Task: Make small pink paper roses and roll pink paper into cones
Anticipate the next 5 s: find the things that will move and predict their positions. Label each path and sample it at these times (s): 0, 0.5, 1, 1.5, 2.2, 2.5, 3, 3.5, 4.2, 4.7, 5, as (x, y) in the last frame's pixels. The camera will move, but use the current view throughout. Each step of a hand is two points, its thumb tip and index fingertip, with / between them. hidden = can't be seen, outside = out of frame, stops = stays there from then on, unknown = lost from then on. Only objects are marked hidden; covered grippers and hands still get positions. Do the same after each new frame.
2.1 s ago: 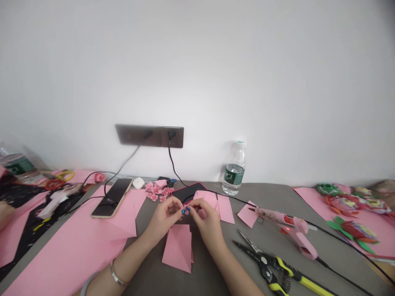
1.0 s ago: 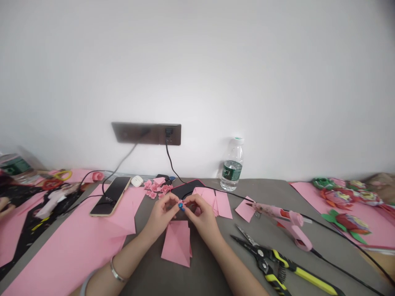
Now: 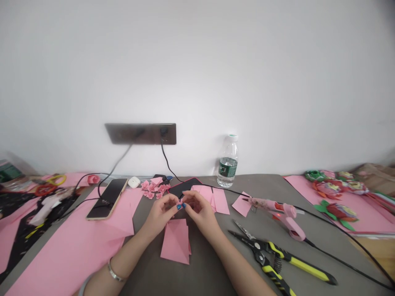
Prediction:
right hand: (185, 204)/(181, 197) (186, 204)/(182, 207) (184, 203)/(182, 205) (181, 203)/(182, 204) (184, 204)/(184, 205) (184, 202)/(184, 205) (183, 204)/(183, 203) (185, 202)/(184, 200) (181, 204)/(180, 200) (183, 202)/(183, 203) (183, 201)/(184, 205)

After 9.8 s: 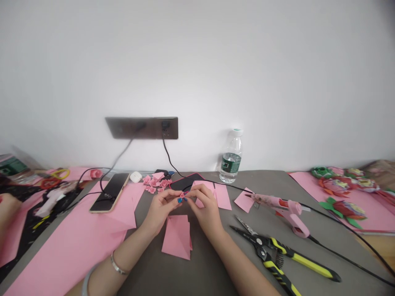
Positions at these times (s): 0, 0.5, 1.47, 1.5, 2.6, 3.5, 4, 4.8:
right hand: (189, 196)/(185, 199) (188, 196)/(185, 199) (186, 195)/(185, 193) (186, 195)/(185, 191) (185, 201)/(186, 199) (183, 199)/(183, 197) (182, 200)/(182, 198) (186, 197)/(187, 196)

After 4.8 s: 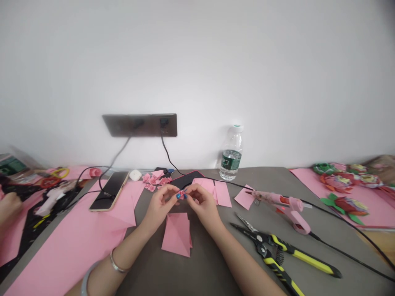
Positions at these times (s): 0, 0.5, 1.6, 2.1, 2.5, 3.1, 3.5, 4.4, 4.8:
left hand: (179, 194)/(180, 192) (181, 199)/(183, 193) (181, 193)/(182, 190) (182, 195)/(183, 193) (182, 195)/(184, 192) (179, 192)/(182, 190) (179, 193)/(180, 193) (176, 196)/(179, 200) (176, 196)/(180, 201)

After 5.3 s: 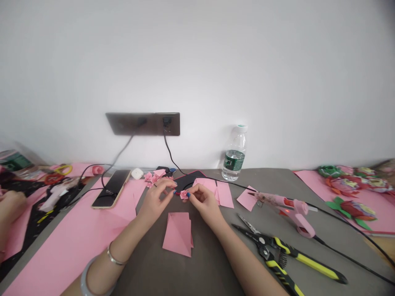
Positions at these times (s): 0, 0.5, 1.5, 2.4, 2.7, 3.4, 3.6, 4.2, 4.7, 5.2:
small pink paper rose: (184, 195) (183, 197) (182, 195) (195, 187) (195, 188) (195, 186) (196, 187) hidden hidden hidden
creased pink paper square: (178, 234) (178, 234) (178, 234) (178, 234) (178, 234) (187, 238) (191, 228) (184, 212) (182, 221) (181, 222)
pink paper square: (192, 242) (192, 242) (192, 242) (192, 242) (192, 242) (187, 254) (196, 242) stops
left hand: (173, 191)/(178, 189) (178, 195)/(181, 198) (179, 196)/(182, 194) (161, 186)/(164, 185) (156, 188)/(165, 180) (187, 230)/(184, 225) (187, 219)/(192, 225) (181, 195)/(176, 207) (167, 190)/(173, 180) (145, 223)/(148, 205)
right hand: (186, 193)/(188, 195) (184, 195)/(186, 197) (185, 197)/(184, 193) (198, 187)/(195, 184) (198, 188)/(194, 184) (199, 188)/(195, 184) (199, 187)/(195, 184) (185, 197)/(184, 194) (187, 192)/(182, 200) (190, 192)/(185, 202)

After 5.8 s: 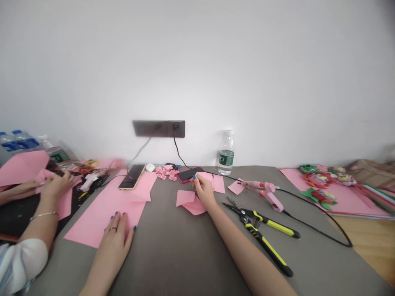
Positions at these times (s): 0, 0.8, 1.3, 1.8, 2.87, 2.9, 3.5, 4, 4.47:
creased pink paper square: (186, 198) (185, 198) (172, 212) (173, 217) (202, 181) (203, 181) (207, 181) stops
pink paper square: (196, 206) (194, 213) (199, 195) (176, 199) (205, 177) (207, 177) (209, 179) stops
left hand: (130, 226)/(127, 214) (135, 196)/(141, 191) (166, 224)/(173, 220) (156, 196)/(154, 190) (159, 206)/(158, 193) (156, 206)/(155, 193) (130, 218)/(131, 216) (125, 211)/(127, 217) (119, 215)/(123, 216)
right hand: (194, 176)/(191, 184) (191, 207)/(184, 192) (204, 186)/(203, 180) (185, 194)/(185, 198) (199, 181)/(199, 186) (201, 180)/(201, 186) (197, 211)/(204, 222) (197, 209)/(204, 218) (178, 212)/(177, 220)

